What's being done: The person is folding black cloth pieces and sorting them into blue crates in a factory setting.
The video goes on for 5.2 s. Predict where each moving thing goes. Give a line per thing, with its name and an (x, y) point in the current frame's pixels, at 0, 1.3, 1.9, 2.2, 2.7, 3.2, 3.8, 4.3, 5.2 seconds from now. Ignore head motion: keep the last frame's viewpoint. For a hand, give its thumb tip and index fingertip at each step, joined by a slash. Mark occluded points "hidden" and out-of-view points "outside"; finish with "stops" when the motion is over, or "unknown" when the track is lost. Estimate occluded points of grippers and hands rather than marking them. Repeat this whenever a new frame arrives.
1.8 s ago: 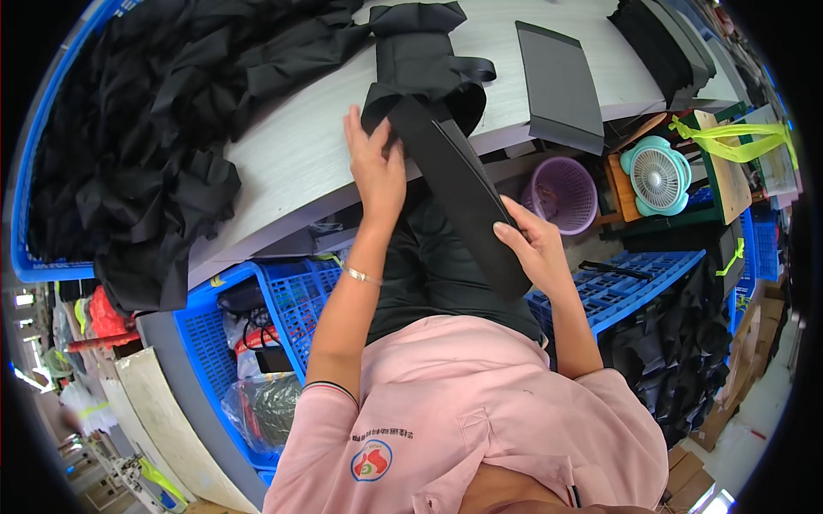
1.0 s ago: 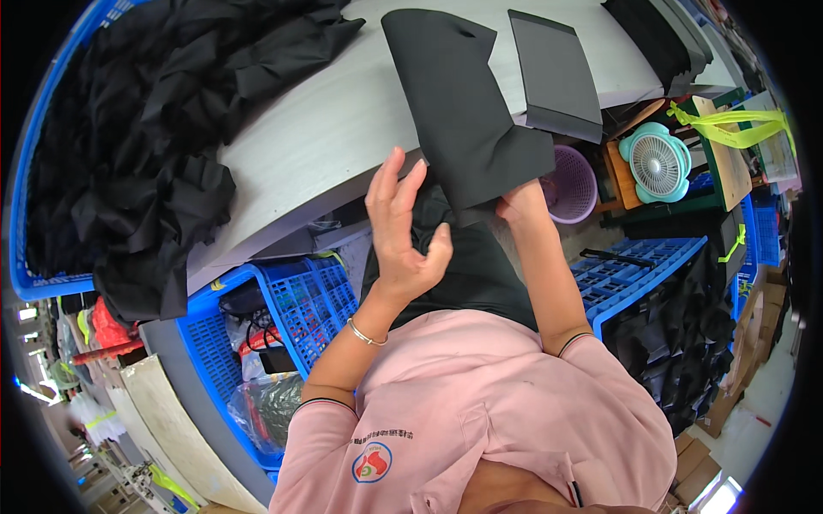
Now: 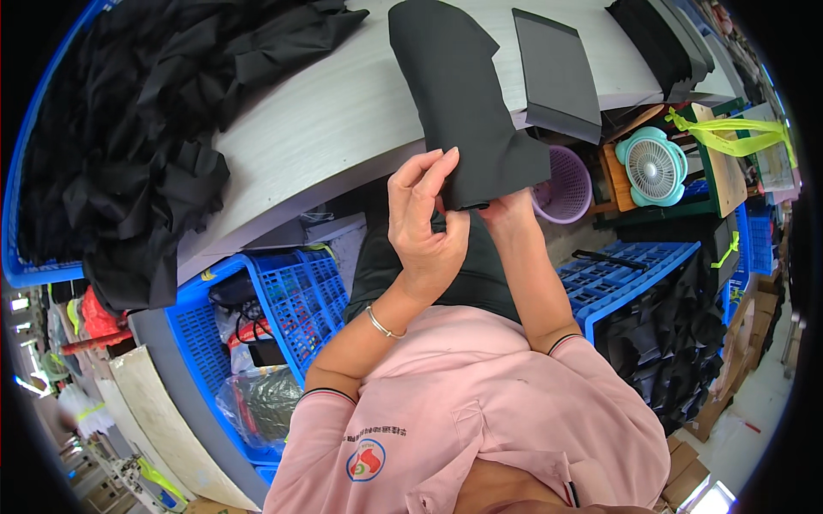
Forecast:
black fabric sleeve with loop: (463, 109) (435, 85) (452, 105) (416, 160) (453, 214) (455, 217) (454, 224) (471, 226) (674, 342)
left hand: (446, 198)/(455, 156) (445, 186)/(454, 180) (427, 209)/(424, 203) (386, 168)/(392, 154) (405, 210)/(418, 193) (430, 214)/(429, 201) (428, 221)/(435, 210) (445, 233)/(444, 214) (469, 236)/(472, 225)
right hand: (499, 131)/(468, 122) (426, 170)/(427, 153) (432, 181)/(432, 169) (428, 250)/(425, 240) (494, 209)/(484, 198) (488, 199)/(485, 186) (527, 215)/(504, 203) (500, 215)/(505, 207) (674, 345)/(694, 353)

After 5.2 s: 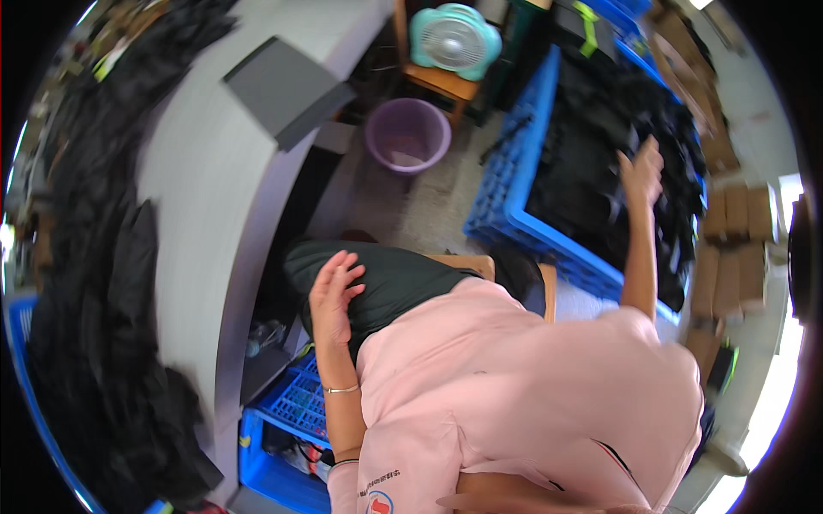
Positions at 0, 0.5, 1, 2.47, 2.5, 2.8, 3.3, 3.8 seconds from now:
black fabric sleeve with loop: (135, 263) (135, 263) (126, 254) (216, 256) (221, 249) (248, 249) (216, 349) (279, 310)
left hand: (341, 267)/(343, 254) (253, 250)/(252, 240) (141, 270)/(137, 270) (322, 261)/(316, 254) (335, 262)/(329, 255) (316, 264)/(321, 264) (156, 308)/(166, 300) (247, 283)/(248, 284)
right hand: (619, 149)/(644, 136) (553, 184)/(565, 158) (474, 166)/(464, 134) (285, 255)/(264, 250) (283, 252)/(262, 247) (274, 230)/(258, 222) (331, 308)/(316, 304) (289, 228)/(279, 221)

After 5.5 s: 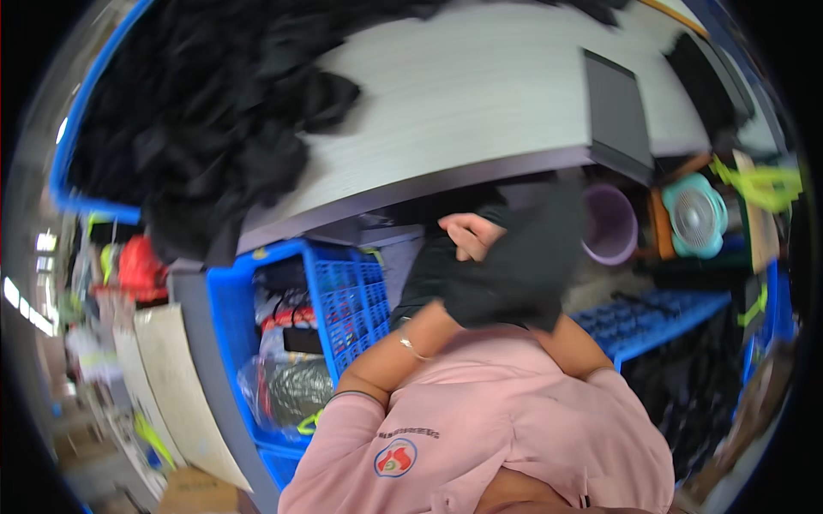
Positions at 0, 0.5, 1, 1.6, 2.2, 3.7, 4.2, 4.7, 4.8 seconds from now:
black fabric sleeve with loop: (517, 270) (454, 195) (454, 222) (449, 256) (453, 264) (459, 168) (497, 92) stops
left hand: (434, 249)/(419, 240) (450, 183)/(461, 169) (437, 209)/(447, 193) (447, 224)/(457, 205) (459, 234)/(468, 215) (428, 186)/(435, 172) (419, 125)/(413, 107) (482, 136)/(480, 126) (488, 154)/(487, 143)
right hand: (446, 231)/(444, 232) (463, 270)/(470, 265) (429, 342)/(435, 346) (514, 213)/(529, 198) (517, 236)/(523, 215) (565, 152)/(575, 151) (551, 139)/(555, 124) (519, 136)/(524, 136) (516, 134)/(521, 133)

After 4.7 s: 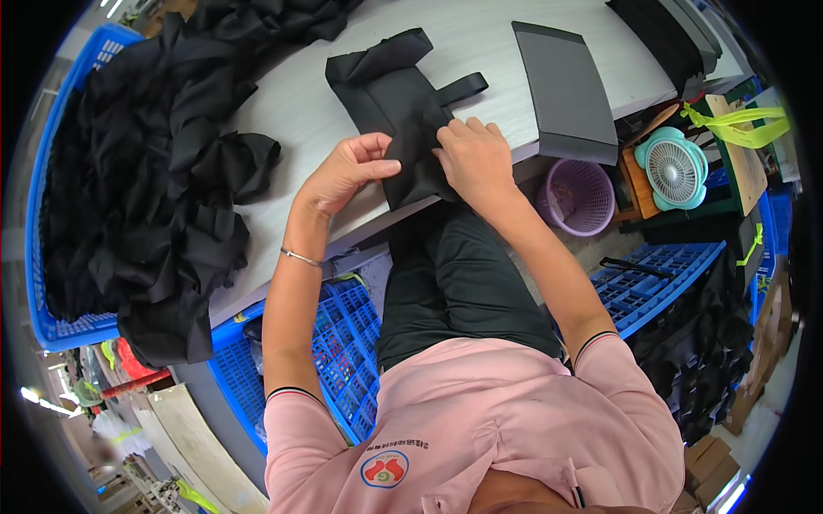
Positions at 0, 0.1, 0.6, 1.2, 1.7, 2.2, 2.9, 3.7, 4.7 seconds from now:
black fabric sleeve with loop: (403, 116) (401, 113) (415, 96) (402, 107) (372, 93) (372, 93) (372, 93) (445, 114) (508, 166)
dark gray stiff panel: (566, 90) (566, 90) (566, 90) (566, 90) (547, 75) (476, 184) (442, 230) hidden hidden
left hand: (400, 168)/(396, 156) (412, 184)/(409, 172) (402, 149)/(385, 135) (382, 123)/(374, 117) (392, 139)/(359, 122) (462, 220)/(492, 193) (472, 247)/(477, 223) (483, 228)/(511, 198) (473, 266)/(491, 226)
right hand: (445, 148)/(450, 148) (441, 148)/(446, 146) (469, 139)/(484, 117) (462, 144)/(472, 122) (534, 102)/(538, 103) (521, 258)/(508, 251) (482, 292)/(487, 246) (470, 194)/(468, 174) (528, 191)/(506, 173)

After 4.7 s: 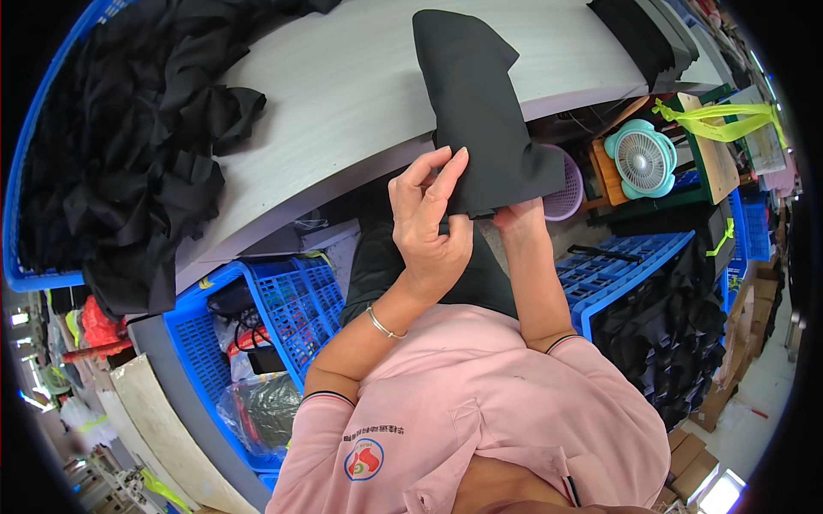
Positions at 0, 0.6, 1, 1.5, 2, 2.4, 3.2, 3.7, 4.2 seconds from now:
black fabric sleeve with loop: (478, 116) (478, 116) (439, 105) (431, 89) (443, 93) (423, 112) (406, 189) (429, 214) (451, 235)
left hand: (443, 206)/(462, 157) (457, 217)/(467, 163) (387, 182)/(379, 158) (421, 185)/(434, 186) (432, 204)/(436, 183) (402, 208)/(376, 183) (370, 194)/(385, 181) (394, 209)/(401, 204) (418, 239)/(429, 225)
right hand: (497, 141)/(477, 128) (501, 143)/(476, 133) (425, 179)/(425, 154) (413, 175)/(408, 152) (398, 185)/(406, 172) (405, 200)/(411, 180) (484, 180)/(489, 168) (465, 195)/(463, 193) (487, 212)/(478, 199)

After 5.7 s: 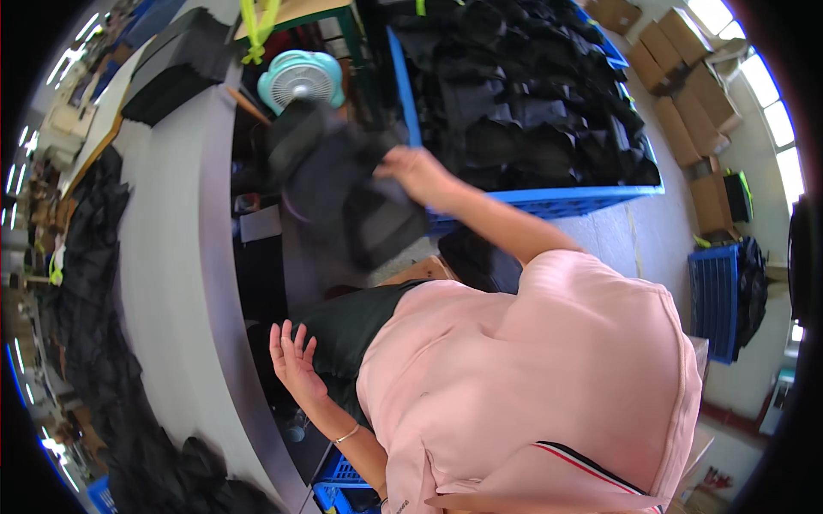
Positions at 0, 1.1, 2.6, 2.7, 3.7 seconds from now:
black fabric sleeve with loop: hidden hidden (216, 367) (216, 369) (222, 304)
left hand: (283, 339)/(277, 324) (220, 438)/(209, 445) (246, 362)/(228, 353) (249, 362)/(229, 352) (259, 352)/(203, 374)
right hand: (385, 171)/(378, 173) (503, 97)/(492, 83) (256, 363)/(248, 364) (258, 362)/(249, 362) (212, 333)/(202, 329)

